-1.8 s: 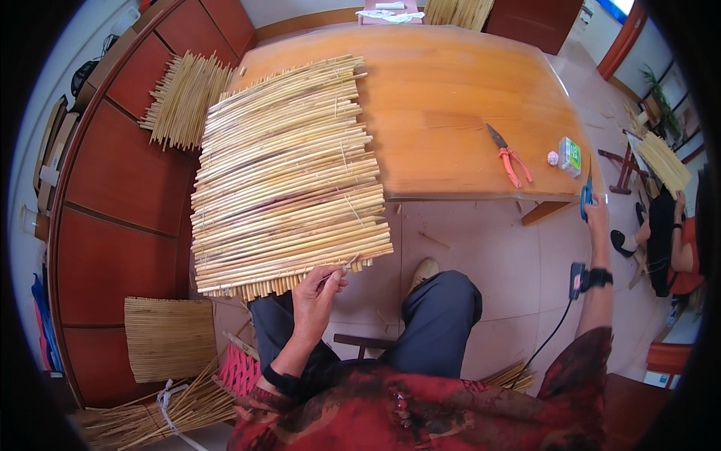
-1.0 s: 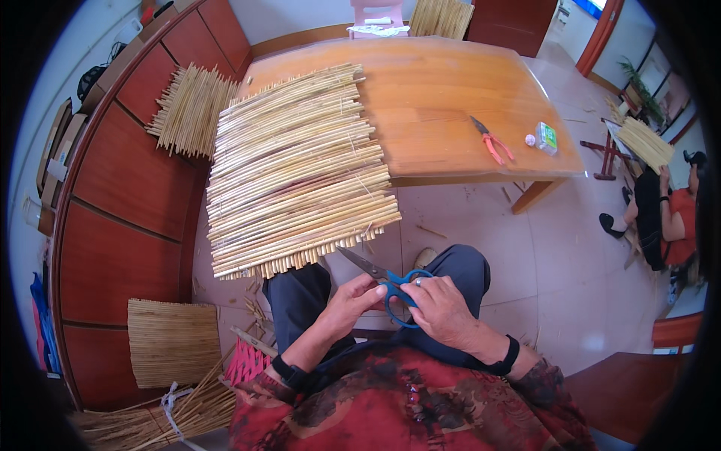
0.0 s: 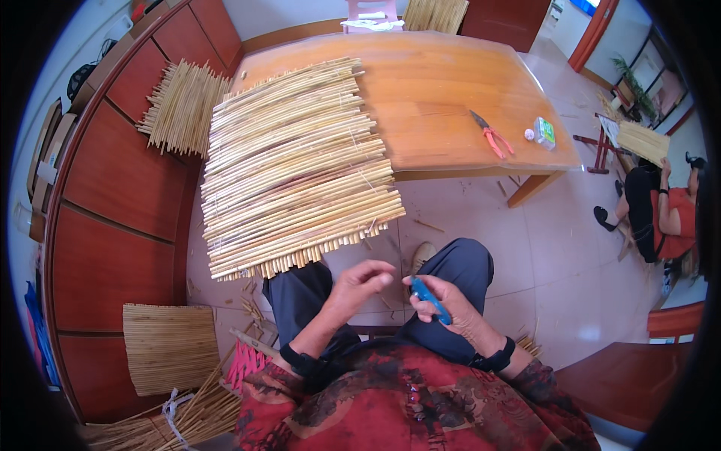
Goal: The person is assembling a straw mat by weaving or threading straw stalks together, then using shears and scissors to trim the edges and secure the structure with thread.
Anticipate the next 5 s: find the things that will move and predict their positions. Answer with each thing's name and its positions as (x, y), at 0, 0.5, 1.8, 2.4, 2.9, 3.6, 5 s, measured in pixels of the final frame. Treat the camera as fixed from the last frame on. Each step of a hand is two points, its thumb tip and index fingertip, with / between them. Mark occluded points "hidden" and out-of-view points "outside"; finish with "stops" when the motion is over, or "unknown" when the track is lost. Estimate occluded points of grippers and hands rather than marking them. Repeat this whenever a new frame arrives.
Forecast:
blue-handled scissors: (419, 290) (428, 281) (408, 269) (401, 259) (396, 255) (397, 255) (552, 149)
left hand: (379, 275)/(381, 267) (372, 256)/(367, 245) (359, 260)/(363, 268) (359, 262)/(362, 270) (360, 263)/(364, 274) (359, 262)/(363, 273) (341, 293)/(341, 295)
right hand: (421, 303)/(412, 284) (424, 297)/(418, 285) (407, 290)/(403, 279) (402, 278)/(396, 272) (399, 274)/(393, 268) (399, 276)/(397, 268) (550, 162)/(560, 152)

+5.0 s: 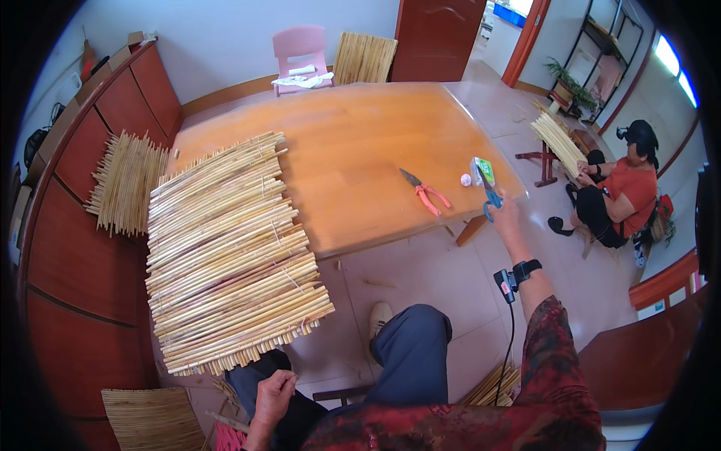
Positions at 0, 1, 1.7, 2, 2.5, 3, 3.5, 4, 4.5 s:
small ball of white string: (465, 179) (465, 179) (465, 179) (465, 179) (465, 179) (465, 179) (465, 179) (471, 200) (305, 397)
long thin metal needle: hidden (311, 355) (306, 398) (307, 404) hidden hidden hidden hidden hidden
left hand: (293, 380)/(294, 382) (311, 372)/(319, 379) (305, 411)/(308, 411) (305, 409)/(304, 406) (241, 384)/(241, 378) (239, 384)/(239, 379) (247, 382)/(246, 377) (303, 392)/(302, 386) (319, 387)/(318, 351)
right hand: (490, 204)/(499, 190) (390, 296)/(381, 289) (314, 388)/(306, 379) (310, 398)/(306, 394) (441, 231)/(441, 234) (466, 182)/(469, 183) (465, 180)/(472, 180) (474, 193)/(480, 203) (348, 370)/(349, 367)

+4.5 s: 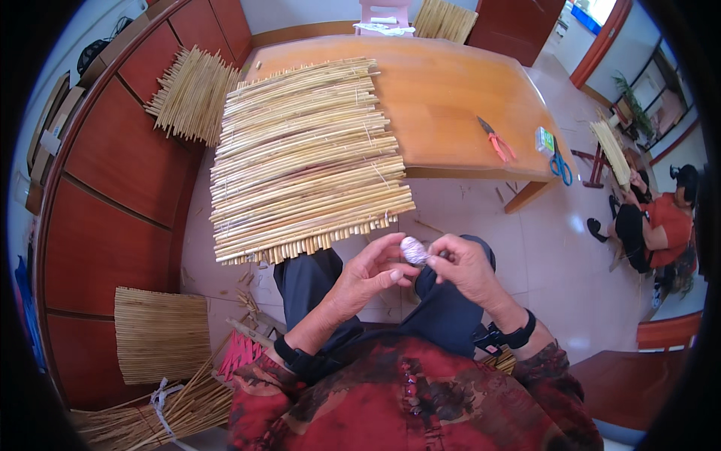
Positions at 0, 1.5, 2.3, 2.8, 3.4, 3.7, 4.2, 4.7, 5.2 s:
small ball of white string: (413, 250) (363, 275) (370, 297) (365, 288) (365, 289) (362, 289) (360, 280) (362, 283) (376, 287)
left hand: (400, 270)/(403, 238) (356, 281)/(357, 262) (369, 300)/(378, 281) (358, 287)/(373, 272) (371, 298)/(379, 275) (364, 291)/(376, 281) (348, 273)/(370, 279) (357, 276)/(371, 280) (371, 292)/(387, 271)
right hand: (426, 261)/(426, 261) (399, 299)/(401, 293) (415, 267)/(417, 262) (404, 285)/(404, 275) (393, 292)/(391, 280) (398, 289)/(399, 282) (390, 295)/(387, 282) (398, 281)/(399, 280) (401, 284)/(401, 279)

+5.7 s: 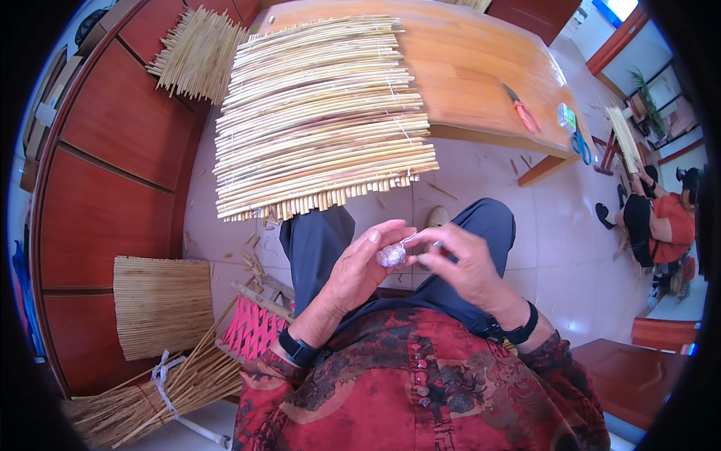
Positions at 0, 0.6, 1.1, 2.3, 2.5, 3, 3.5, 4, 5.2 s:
small ball of white string: (392, 256) (412, 244) (414, 241) (395, 235) (395, 230) (409, 212) (464, 188) (503, 121) (523, 118)
long thin metal needle: hidden hidden hidden hidden (404, 263) (434, 240) (471, 219) hidden hidden
left hand: (381, 238)/(405, 225) (404, 261)/(410, 226) (409, 254)/(411, 231) (383, 238)/(391, 228) (383, 233)/(393, 221) (399, 215)/(407, 204) (457, 177)/(464, 174) (502, 109)/(502, 113) (510, 126)/(519, 113)
right hand: (420, 264)/(415, 243) (425, 249)/(422, 235) (434, 247)/(438, 237) (476, 203)/(474, 201) (477, 208)/(470, 199) (451, 236)/(444, 240) (545, 193)/(540, 193) (559, 187)/(554, 187) (562, 202)/(560, 202)

